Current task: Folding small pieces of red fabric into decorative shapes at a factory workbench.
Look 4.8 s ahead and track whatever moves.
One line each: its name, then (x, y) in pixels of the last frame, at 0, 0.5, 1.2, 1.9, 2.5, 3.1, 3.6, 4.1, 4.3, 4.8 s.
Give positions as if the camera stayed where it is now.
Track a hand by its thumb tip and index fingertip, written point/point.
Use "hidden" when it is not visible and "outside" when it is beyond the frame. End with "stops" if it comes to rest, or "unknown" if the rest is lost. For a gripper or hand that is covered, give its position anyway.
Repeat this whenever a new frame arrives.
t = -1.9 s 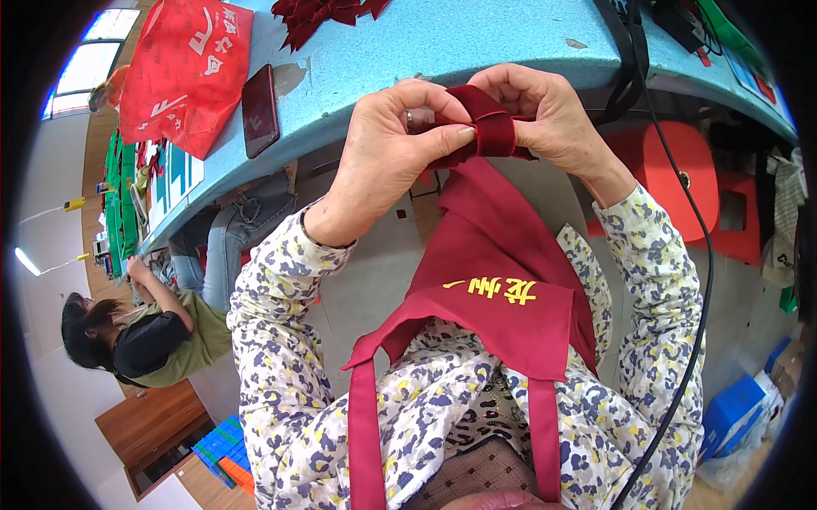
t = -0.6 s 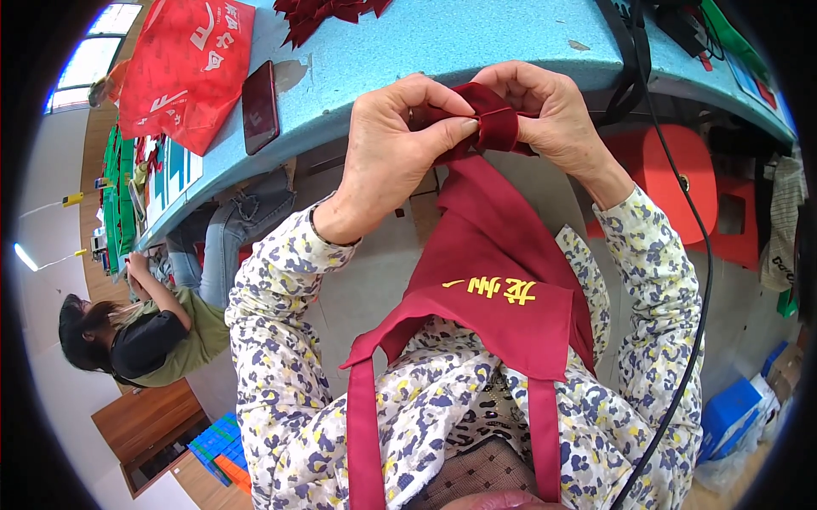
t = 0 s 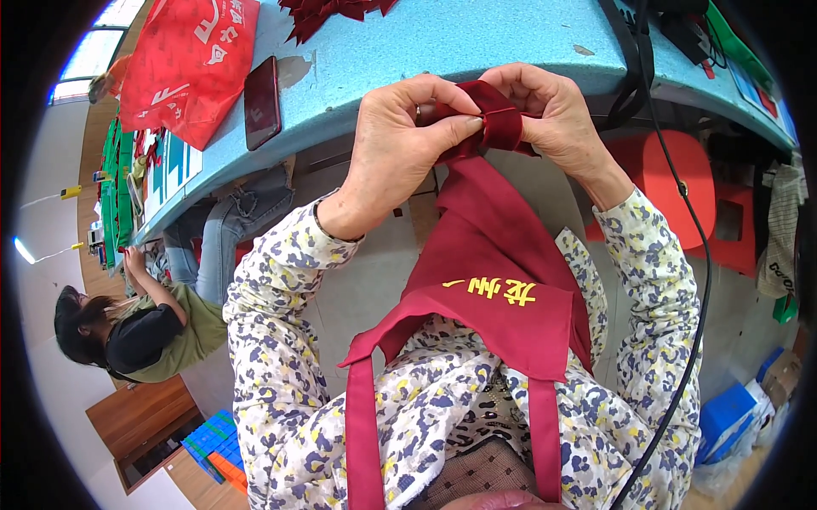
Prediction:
dark red velvet ribbon bow: (493, 121) (469, 13) (189, 71) (471, 47) (471, 83) (459, 83) (428, 94) (415, 113) (410, 112) (410, 104)
left hand: (476, 126)/(475, 118) (407, 40)/(415, 7) (175, 111)/(135, 104) (444, 52)/(434, 38) (454, 81)/(451, 68) (441, 84)/(430, 81) (407, 96)/(397, 92) (396, 116)/(387, 113) (392, 113)/(383, 111) (390, 105)/(383, 101)

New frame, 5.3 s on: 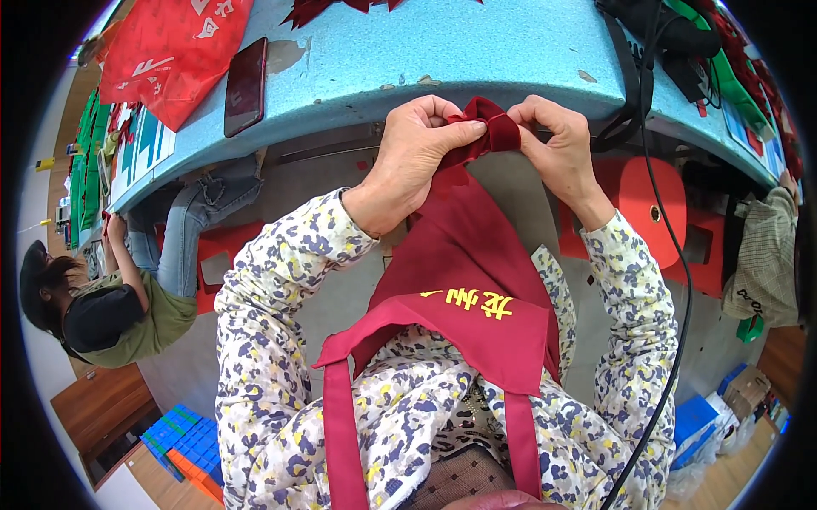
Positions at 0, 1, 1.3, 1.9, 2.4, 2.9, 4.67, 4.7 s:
dark red velvet ribbon bow: (490, 126) (490, 122) (477, 124) (467, 131) (467, 136) (470, 133) (465, 126) (465, 126)
right hand: (510, 126)/(512, 125) (504, 120)/(505, 122) (498, 117)/(498, 118) (495, 127)/(490, 121) (489, 139)/(485, 132) (490, 140)/(483, 142) (489, 132)/(471, 128) (488, 133)/(471, 129)

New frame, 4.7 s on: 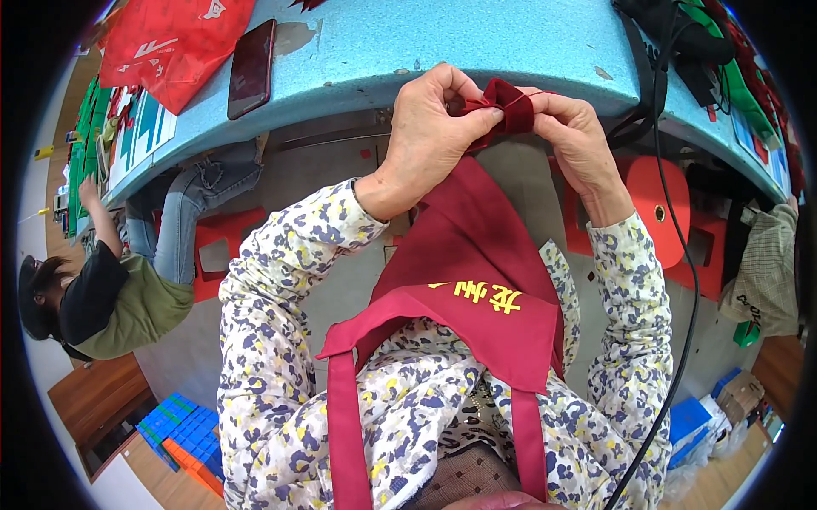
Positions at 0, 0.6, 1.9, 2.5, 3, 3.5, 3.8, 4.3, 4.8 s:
dark red velvet ribbon bow: (508, 108) (500, 112) (490, 132) (495, 123) (504, 120) (506, 120) (510, 121) (516, 129) (380, 52)
left hand: (497, 112)/(479, 106) (488, 117)/(474, 108) (479, 136)/(469, 130) (474, 125)/(479, 115) (492, 115)/(501, 101) (499, 110)/(514, 101) (502, 116)/(514, 111) (502, 119)/(515, 115) (369, 55)/(386, 43)
right hand: (531, 119)/(513, 112) (516, 128)/(504, 114) (498, 142)/(492, 137) (512, 130)/(506, 124) (519, 131)/(510, 123) (522, 130)/(514, 126) (526, 133)/(520, 130) (556, 127)/(553, 124) (403, 42)/(397, 50)

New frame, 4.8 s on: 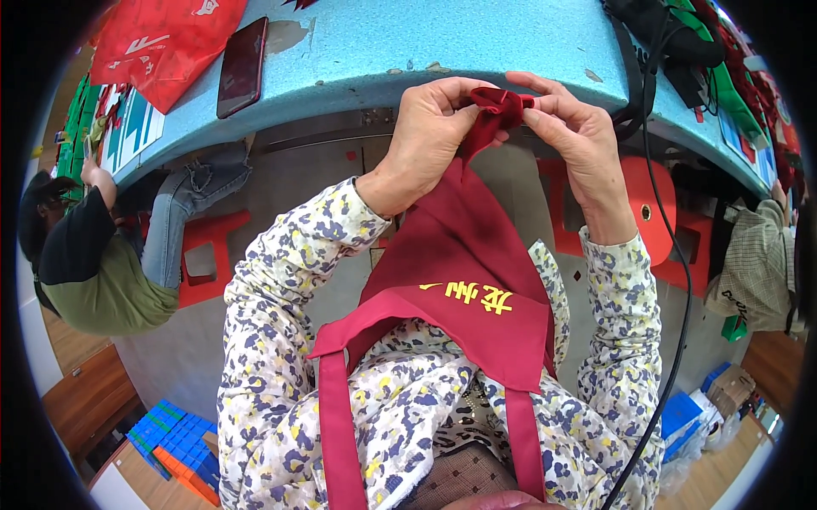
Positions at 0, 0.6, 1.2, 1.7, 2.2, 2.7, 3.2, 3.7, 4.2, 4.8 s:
dark red velvet ribbon bow: (502, 108) (513, 119) (517, 110) (520, 108) (528, 111) (502, 122) (497, 138) (494, 142) (521, 144) (616, 154)
left hand: (485, 106)/(503, 97) (491, 115)/(509, 104) (496, 107)/(512, 95) (500, 104)/(514, 92) (503, 107)/(517, 95) (478, 113)/(492, 99) (474, 127)/(485, 114) (474, 131)/(486, 117) (505, 134)/(517, 122) (601, 139)/(608, 137)
right hand: (534, 113)/(523, 115) (563, 116)/(567, 116) (550, 112)/(538, 113) (557, 119)/(550, 113) (561, 123)/(566, 126) (513, 169)/(505, 157) (491, 176)/(514, 163) (499, 154)/(505, 147) (537, 204)/(543, 189) (638, 164)/(648, 154)

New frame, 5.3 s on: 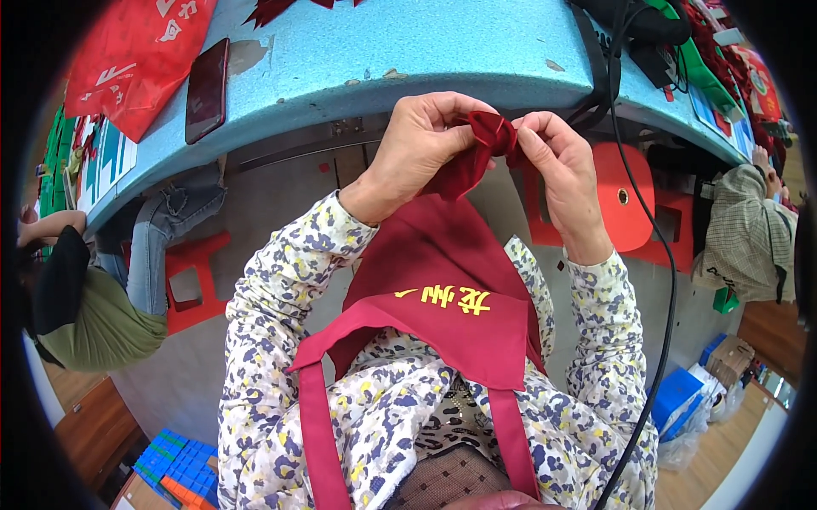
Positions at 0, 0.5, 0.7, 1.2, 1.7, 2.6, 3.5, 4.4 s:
dark red velvet ribbon bow: (498, 136) (442, 147) (433, 155) (412, 170) (409, 166) (554, 138) (618, 134) (593, 143)
left hand: (482, 131)/(495, 121) (438, 140)/(454, 127) (426, 144)/(436, 139) (405, 156)/(413, 150) (394, 153)/(405, 144) (530, 128)/(540, 120) (612, 123)/(610, 110) (586, 130)/(592, 119)
right hand: (512, 150)/(518, 134) (476, 160)/(456, 145) (453, 173)/(438, 156) (420, 177)/(421, 172) (413, 173)/(440, 168) (602, 158)/(615, 144) (675, 162)/(678, 160) (622, 140)/(617, 143)

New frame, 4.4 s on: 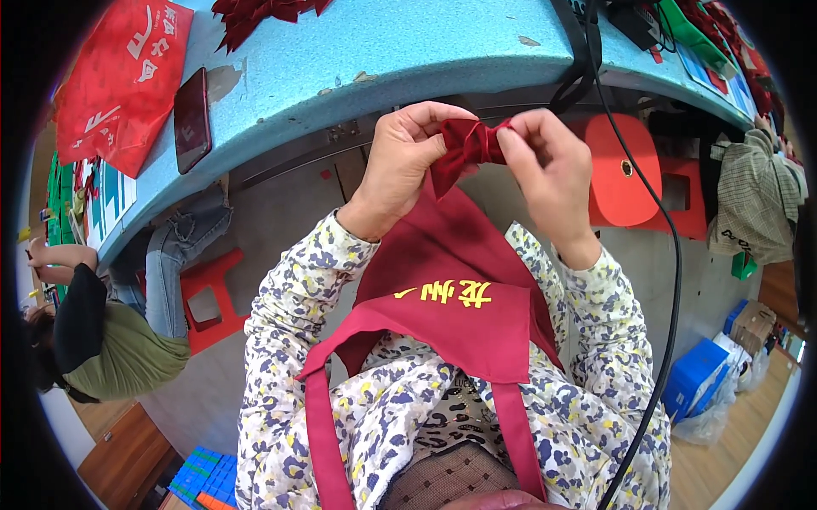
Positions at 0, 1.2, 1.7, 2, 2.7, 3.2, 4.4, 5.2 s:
dark red velvet ribbon bow: (472, 143) (498, 123) (509, 135) (506, 149) (374, 190) (377, 176) (463, 151) (450, 163)
left hand: (460, 132)/(471, 115) (477, 120)/(483, 101) (485, 132)/(494, 112) (487, 140)/(497, 123) (365, 179)/(369, 167) (357, 175)/(356, 166) (457, 147)/(460, 125) (456, 152)/(451, 131)
right hand: (510, 129)/(507, 135) (525, 135)/(522, 119) (563, 134)/(568, 119) (540, 145)/(539, 134) (390, 200)/(376, 194) (389, 175)/(382, 172) (500, 154)/(495, 148) (482, 156)/(470, 135)

